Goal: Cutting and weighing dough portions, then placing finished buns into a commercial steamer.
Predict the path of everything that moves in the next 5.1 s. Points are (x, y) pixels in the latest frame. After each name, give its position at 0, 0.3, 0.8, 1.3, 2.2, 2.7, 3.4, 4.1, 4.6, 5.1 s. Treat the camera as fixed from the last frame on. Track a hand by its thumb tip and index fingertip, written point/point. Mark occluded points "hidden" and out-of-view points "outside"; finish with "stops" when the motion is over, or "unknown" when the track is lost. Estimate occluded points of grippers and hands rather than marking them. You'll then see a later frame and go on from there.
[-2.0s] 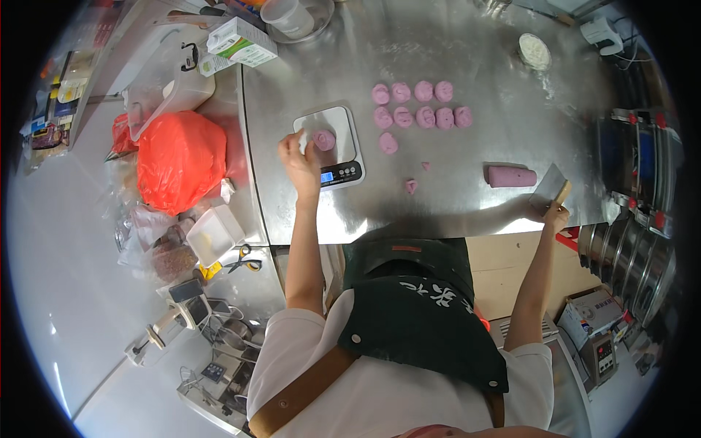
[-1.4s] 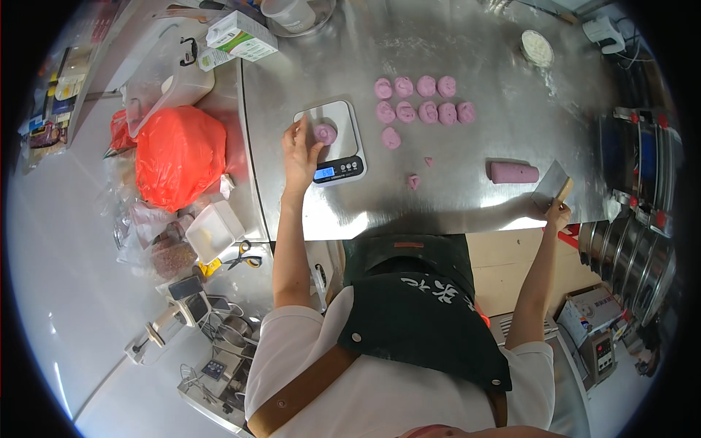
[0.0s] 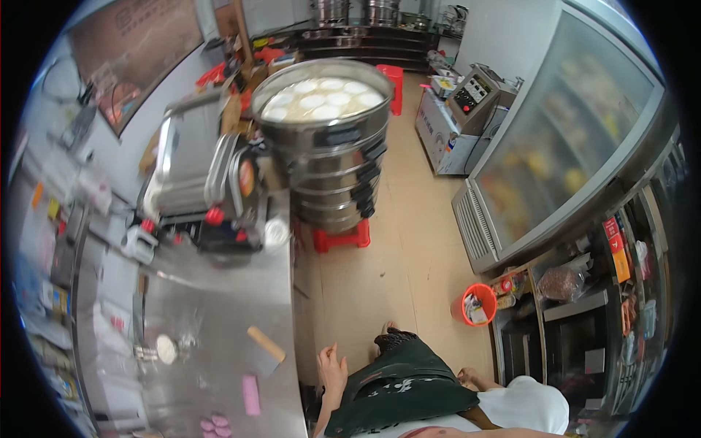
steel steamer lid with black knob: hidden outside outside outside outside outside outside outside (310, 8) (284, 27)
left hand: (345, 361)/(336, 347) (370, 312)/(362, 297) (430, 178)/(429, 171) (378, 160)/(376, 163) (342, 94)/(340, 96) (314, 78)/(311, 81) (303, 62)/(300, 64) (284, 58)/(284, 60) (300, 0)/(295, 3) (285, 31)/(279, 34)
right hand: (454, 383)/(460, 380) (461, 321)/(466, 320) (481, 229)/(484, 235) (458, 136)/(460, 140) (391, 63)/(392, 64) (356, 16)/(355, 16) outside outside unknown

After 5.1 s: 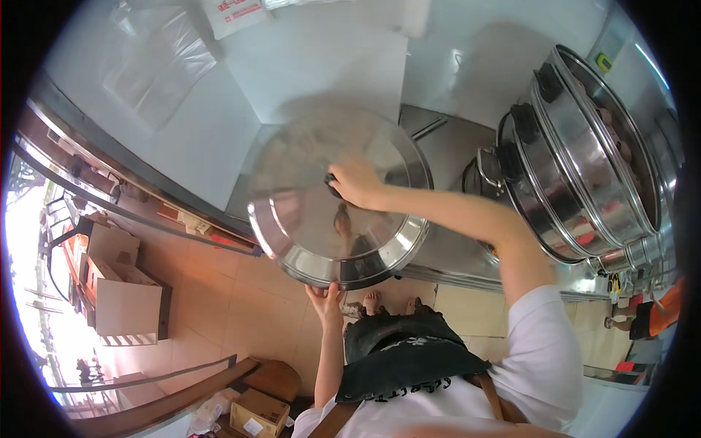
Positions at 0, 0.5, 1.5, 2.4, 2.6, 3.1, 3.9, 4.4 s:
steel steamer lid with black knob: (340, 197) (343, 202) (410, 196) stops
steamer tray of purple rolls: (602, 148) (602, 148) (576, 149) (593, 162) (592, 166) (593, 179) (604, 167) (582, 187)
left hand: (334, 285)/(310, 277) (336, 272)/(316, 270) (535, 66)/(503, 59) (540, 52)/(527, 60) (541, 48)/(529, 59) (538, 41)/(531, 55) (530, 87)/(526, 90) (521, 111)/(522, 107)
right hand: (329, 184)/(333, 179) (329, 188)/(332, 185) (656, 185)/(655, 186) (653, 177)/(646, 177) (654, 179)/(647, 179) (662, 191)/(659, 190) (673, 225)/(672, 224) (629, 264)/(635, 264)

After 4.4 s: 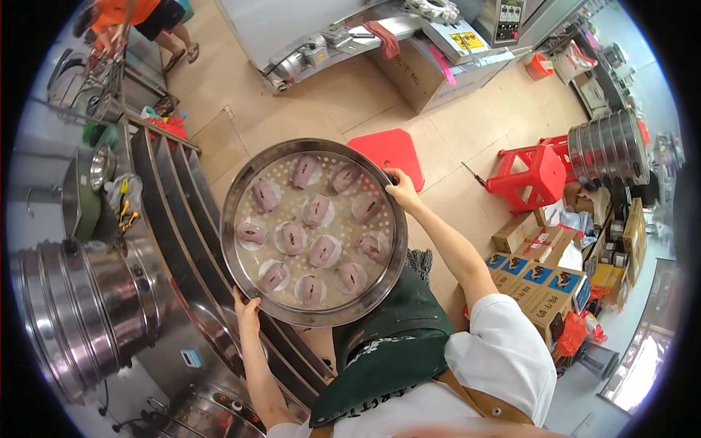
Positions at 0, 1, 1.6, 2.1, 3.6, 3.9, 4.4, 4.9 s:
steamer tray of purple rolls: (313, 232) (341, 217) (345, 206) (345, 206) hidden hidden hidden hidden
steamer tray with six green rolls: (346, 284) (346, 284) (346, 284) (346, 284) outside outside outside outside
left hand: (257, 300)/(236, 285) (291, 266)/(270, 252) (337, 388)/(327, 387) outside unknown
right hand: (386, 187)/(382, 172) (407, 189)/(404, 174) (400, 212)/(400, 207) (144, 353)/(143, 352) unknown

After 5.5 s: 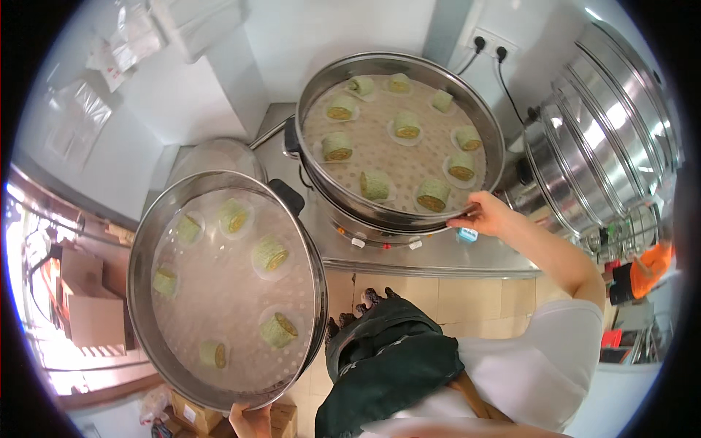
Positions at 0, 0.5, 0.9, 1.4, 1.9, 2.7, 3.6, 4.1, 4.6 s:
steamer tray with six green rolls: (227, 289) (218, 293) (218, 281) (243, 242) (313, 178) (342, 169) (362, 194) (342, 192) (342, 192)
steamer tray with ten green rolls: (401, 140) (397, 138) (401, 129) (438, 97) (442, 98) (442, 101) (430, 102) (409, 102) (413, 122)
left hand: (244, 406)/(236, 383) (242, 407)/(238, 387) (235, 403)/(229, 379) (230, 375)/(225, 349) (308, 258)/(302, 241) (369, 194)/(346, 201) (339, 184)/(322, 182) (283, 87)/(281, 96) (277, 118)/(281, 118)
right hand: (464, 199)/(457, 205) (472, 199)/(461, 202) (482, 193)/(465, 197) (547, 190)/(529, 186) (557, 185)/(543, 179) (549, 172)/(532, 167) (538, 168)/(516, 169) (529, 165)/(507, 175) (530, 141)/(523, 141)

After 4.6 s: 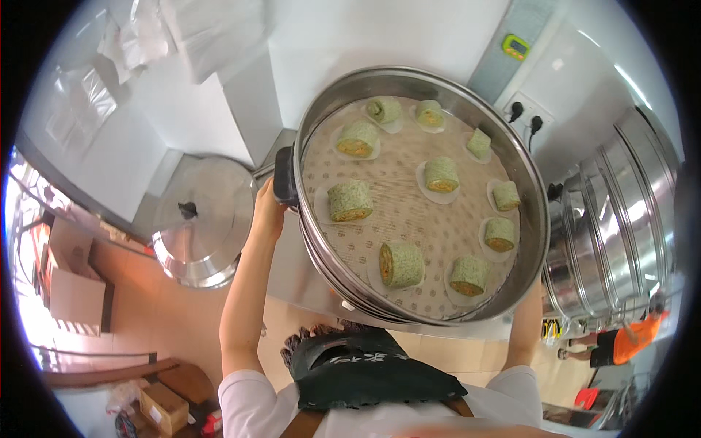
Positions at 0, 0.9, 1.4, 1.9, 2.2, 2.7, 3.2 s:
left hand: (281, 172)/(286, 168) (301, 180)/(303, 174) (268, 192)/(269, 177) (276, 161)/(281, 146) (253, 165)/(254, 151) (296, 330)/(300, 328) (359, 373)/(363, 372)
right hand: (534, 223)/(527, 220) (432, 132)/(426, 133) (521, 173)/(515, 169) (530, 199)/(526, 191) (550, 213)/(547, 205) (467, 396)/(464, 391) outside

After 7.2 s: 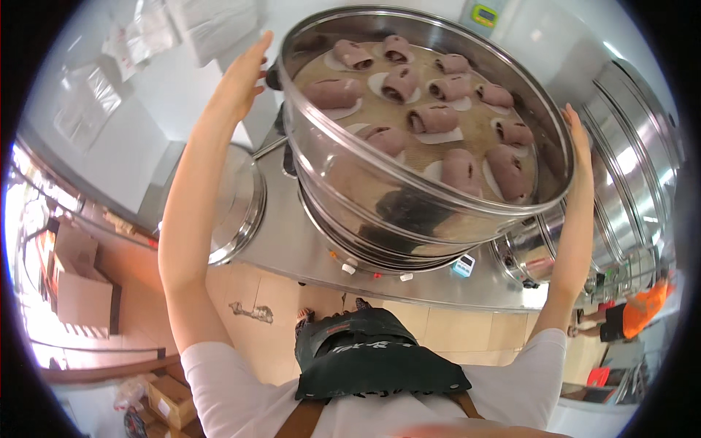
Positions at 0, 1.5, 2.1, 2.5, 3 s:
steel steamer lid with black knob: (228, 203) (178, 156) (428, 43) (445, 67) (444, 76)
steamer tray of purple rolls: (422, 126) (244, 108) stops
left hand: (271, 43)/(268, 51) (167, 265)/(166, 253) (205, 234)/(203, 214) (212, 294)/(210, 283) (209, 274)/(209, 263)
right hand: (566, 109)/(555, 108) (108, 211)/(106, 196) outside outside outside

